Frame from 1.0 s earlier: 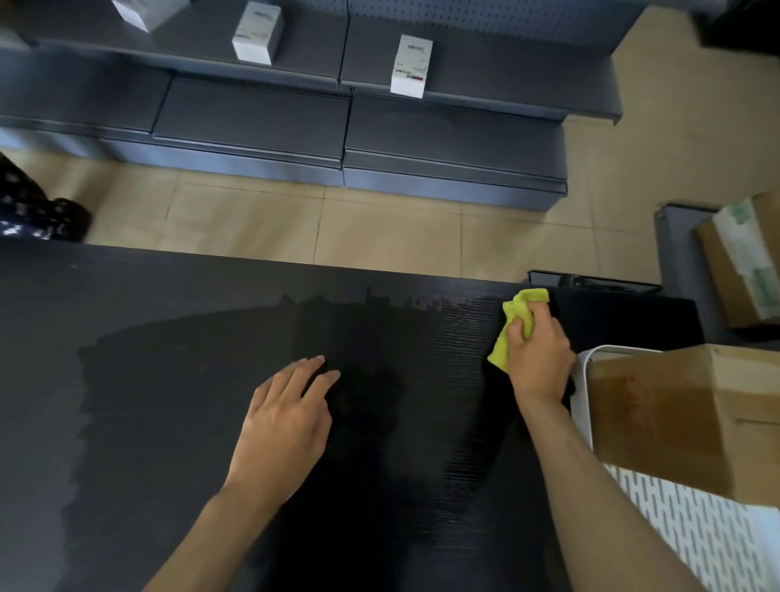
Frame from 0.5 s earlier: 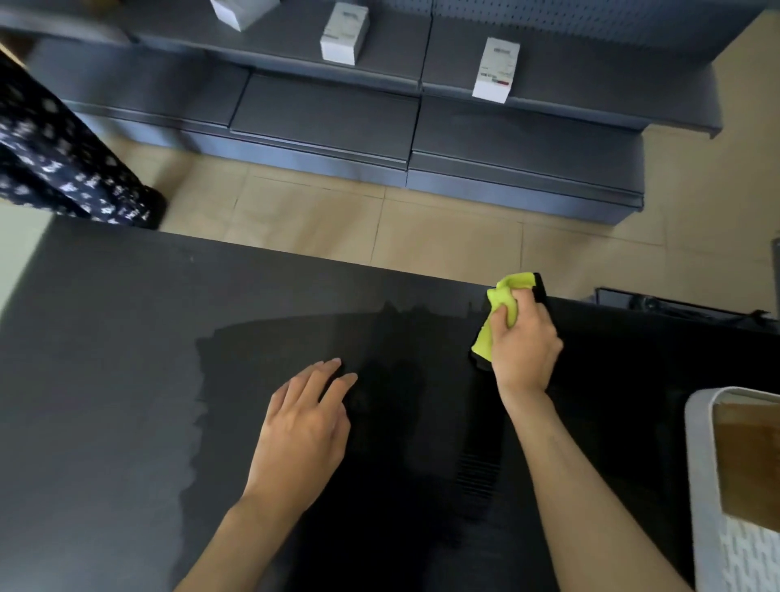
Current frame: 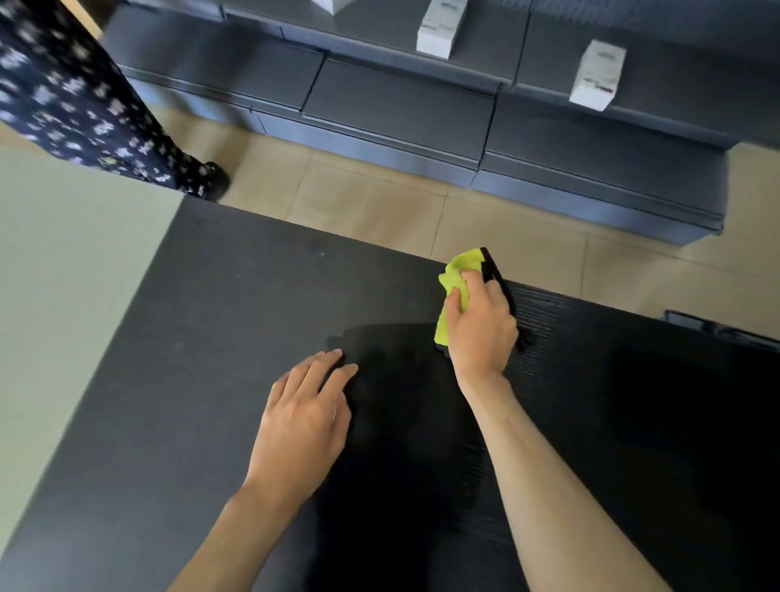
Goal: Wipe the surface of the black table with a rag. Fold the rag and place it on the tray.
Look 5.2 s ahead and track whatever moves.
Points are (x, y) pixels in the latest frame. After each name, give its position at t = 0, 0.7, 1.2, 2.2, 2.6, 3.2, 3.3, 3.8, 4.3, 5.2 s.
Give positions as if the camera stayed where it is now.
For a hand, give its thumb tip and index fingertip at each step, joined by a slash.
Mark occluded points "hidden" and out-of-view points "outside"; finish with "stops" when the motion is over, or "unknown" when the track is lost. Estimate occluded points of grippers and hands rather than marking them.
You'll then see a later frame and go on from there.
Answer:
yellow-green and black rag: (464, 293) (369, 397) (332, 573) outside outside outside outside outside outside outside
left hand: (334, 400)/(346, 371) (274, 441)/(287, 409) (246, 591)/(259, 554) outside outside outside outside unknown
right hand: (458, 291)/(466, 284) (369, 412)/(360, 392) outside/(318, 584) outside outside outside outside outside outside outside

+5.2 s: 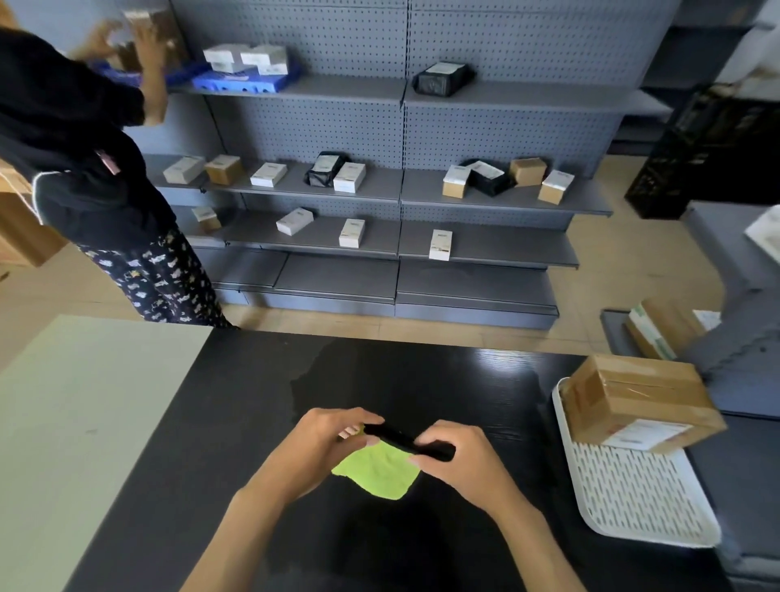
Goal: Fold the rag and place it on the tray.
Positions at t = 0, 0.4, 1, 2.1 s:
yellow-green and black rag: (385, 463) (390, 456) (453, 442) (642, 490)
left hand: (375, 438)/(384, 419) (375, 432)/(385, 398) (431, 442)/(428, 425) (629, 515)/(613, 468)
right hand: (414, 460)/(412, 450) (402, 455)/(396, 436) (473, 442)/(475, 420) (676, 528)/(657, 475)

